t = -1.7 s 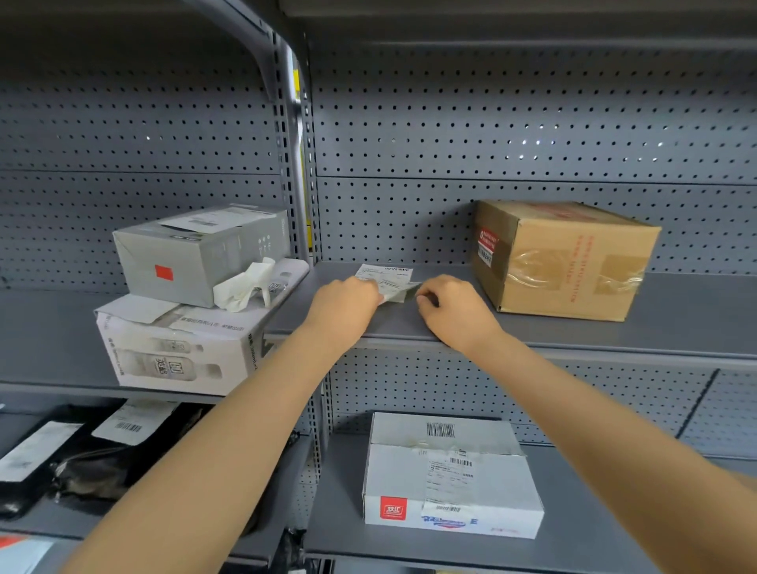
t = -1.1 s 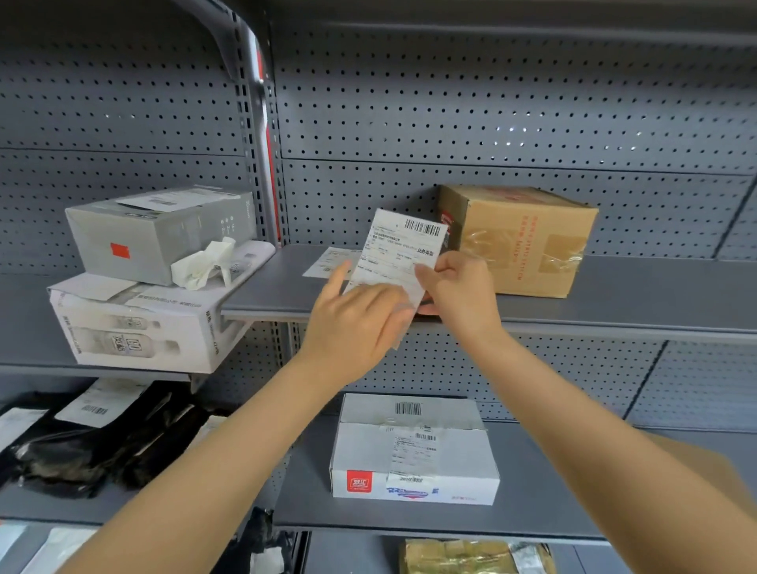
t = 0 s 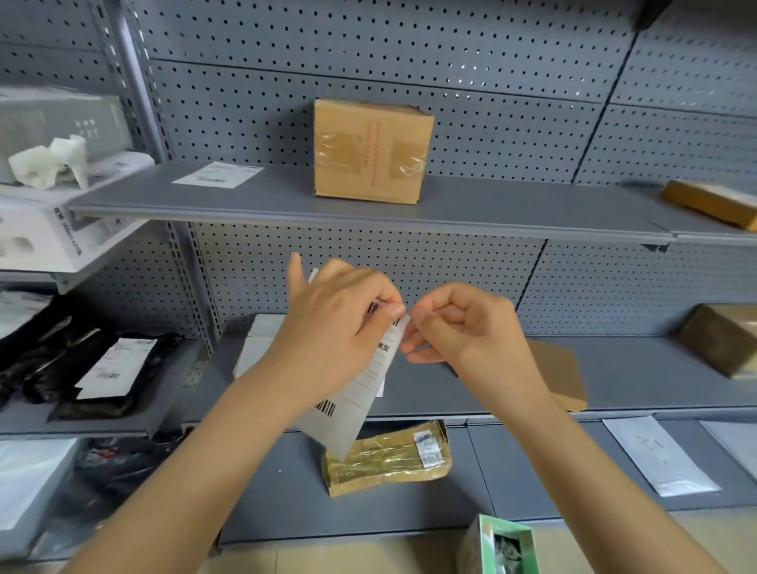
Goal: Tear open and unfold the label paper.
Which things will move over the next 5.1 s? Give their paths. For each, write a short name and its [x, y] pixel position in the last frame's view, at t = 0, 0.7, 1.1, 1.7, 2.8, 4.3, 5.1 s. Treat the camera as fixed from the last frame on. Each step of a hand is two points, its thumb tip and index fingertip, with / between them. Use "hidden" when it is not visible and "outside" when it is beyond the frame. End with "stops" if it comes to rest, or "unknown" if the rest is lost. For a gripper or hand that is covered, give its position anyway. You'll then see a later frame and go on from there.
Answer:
white printed shipping label: [352, 379] [369, 394] [414, 391] [428, 385] [428, 363] [407, 337] [390, 325]
translucent label backing paper: hidden hidden hidden [434, 388] [448, 360] [483, 341] [501, 338]
left hand: [400, 300]/[393, 316] [426, 323]/[418, 329] [427, 328]/[432, 334] [426, 335]/[424, 349] [412, 346]/[416, 351] [355, 338]/[364, 340] [321, 330]/[327, 334]
right hand: [416, 315]/[412, 322] [426, 337]/[423, 352] [430, 332]/[429, 356] [428, 329]/[427, 357] [460, 352]/[460, 381] [527, 355]/[547, 375] [564, 356]/[583, 371]

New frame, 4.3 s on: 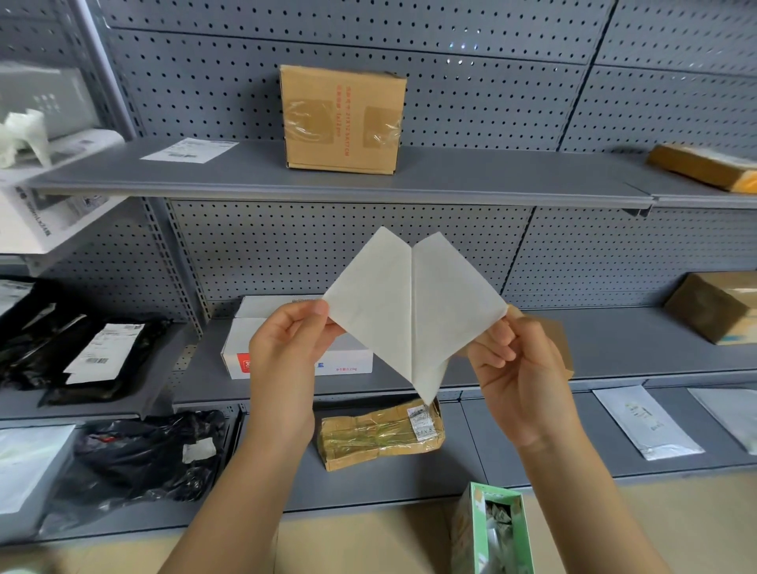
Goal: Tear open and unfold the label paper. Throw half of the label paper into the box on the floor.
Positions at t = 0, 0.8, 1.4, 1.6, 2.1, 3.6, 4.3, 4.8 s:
white printed shipping label: [374, 302] [355, 289] [343, 290] [341, 291] [339, 299] [432, 324] [485, 409] [471, 449]
translucent label backing paper: [452, 304] [468, 301] [478, 305] [480, 312] [488, 323] [634, 399] [581, 473] [516, 516]
left hand: [322, 304]/[332, 307] [285, 297]/[292, 301] [263, 296]/[270, 299] [259, 296]/[268, 299] [251, 296]/[260, 299] [413, 303]/[418, 311] [483, 382]/[486, 387] [473, 425]/[474, 429]
right hand: [496, 317]/[512, 334] [530, 315]/[548, 328] [557, 317]/[569, 330] [559, 321]/[574, 332] [577, 326]/[590, 339] [672, 438]/[688, 463] [608, 533]/[614, 544] [538, 534]/[531, 537]

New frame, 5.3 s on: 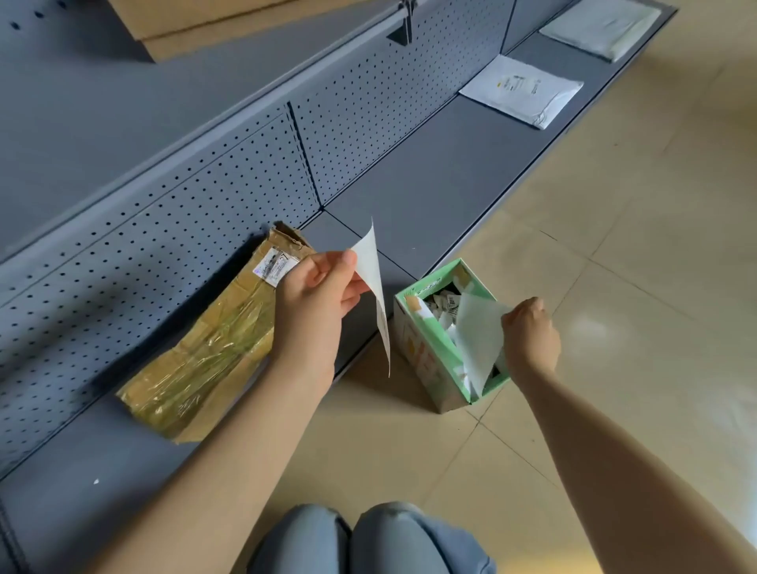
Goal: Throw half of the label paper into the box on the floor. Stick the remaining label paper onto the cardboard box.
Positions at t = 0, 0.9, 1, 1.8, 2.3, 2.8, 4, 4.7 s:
white printed shipping label: [375, 288] [370, 292] [370, 280] [311, 23] hidden hidden hidden hidden
left hand: [350, 253]/[357, 256] [336, 253]/[340, 262] [336, 247]/[346, 253] outside unknown
right hand: [522, 321]/[525, 322] [438, 283]/[443, 279] [393, 290]/[414, 280] [513, 52]/[502, 63] unknown

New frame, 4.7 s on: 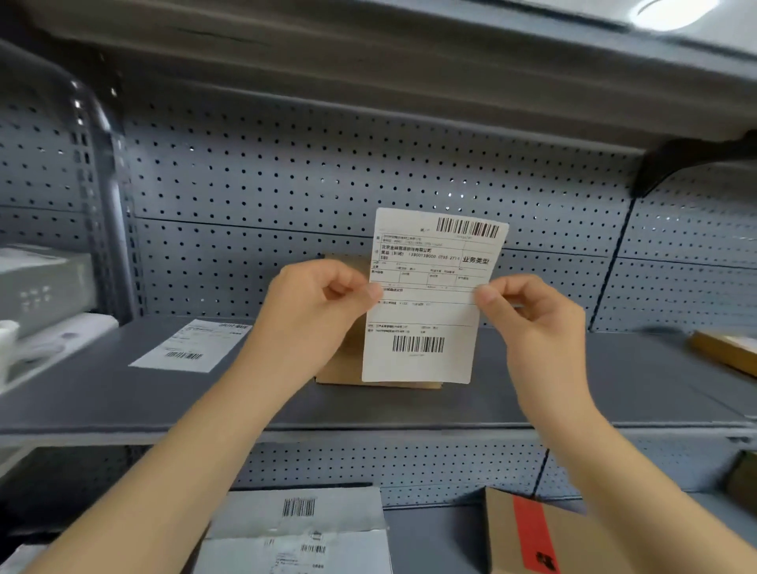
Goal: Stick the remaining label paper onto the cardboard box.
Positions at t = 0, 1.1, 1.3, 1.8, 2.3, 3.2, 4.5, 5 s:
white printed shipping label: [429, 297] [406, 230] [399, 234] [390, 254] [386, 268] [388, 279] [384, 280] [388, 270]
left hand: [380, 282]/[382, 294] [374, 213]/[375, 222] [369, 216]/[370, 225] [362, 246]/[364, 253] [363, 265]/[362, 267] [355, 255]/[391, 269] [334, 252]/[362, 261] [379, 259]/[383, 270]
right hand: [480, 287]/[480, 298] [437, 220]/[435, 224] [430, 223]/[430, 228] [419, 247]/[417, 255] [413, 265]/[414, 269] [411, 264]/[379, 269] [423, 259]/[401, 265] [417, 277]/[387, 278]

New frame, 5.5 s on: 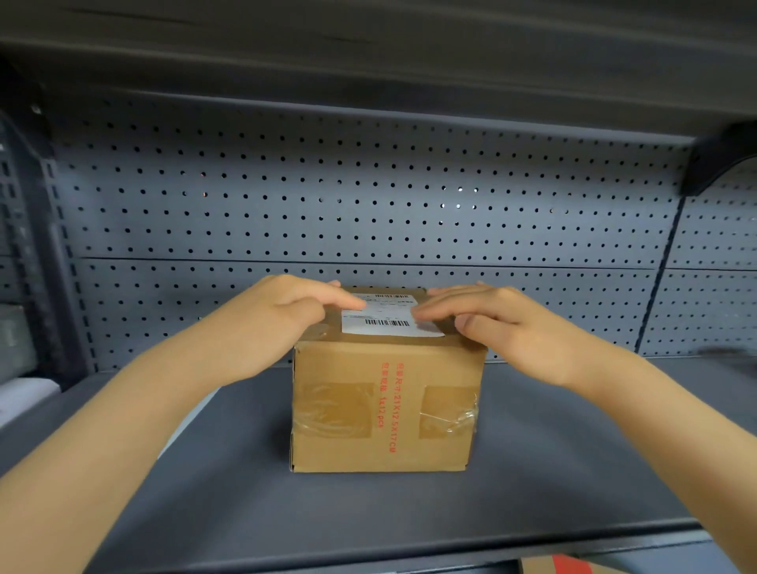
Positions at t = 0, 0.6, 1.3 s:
left hand: [317, 300]/[377, 306] [292, 322]/[348, 334] [332, 332]/[347, 346]
right hand: [458, 321]/[411, 320] [487, 339]/[440, 342] [459, 356]/[436, 337]

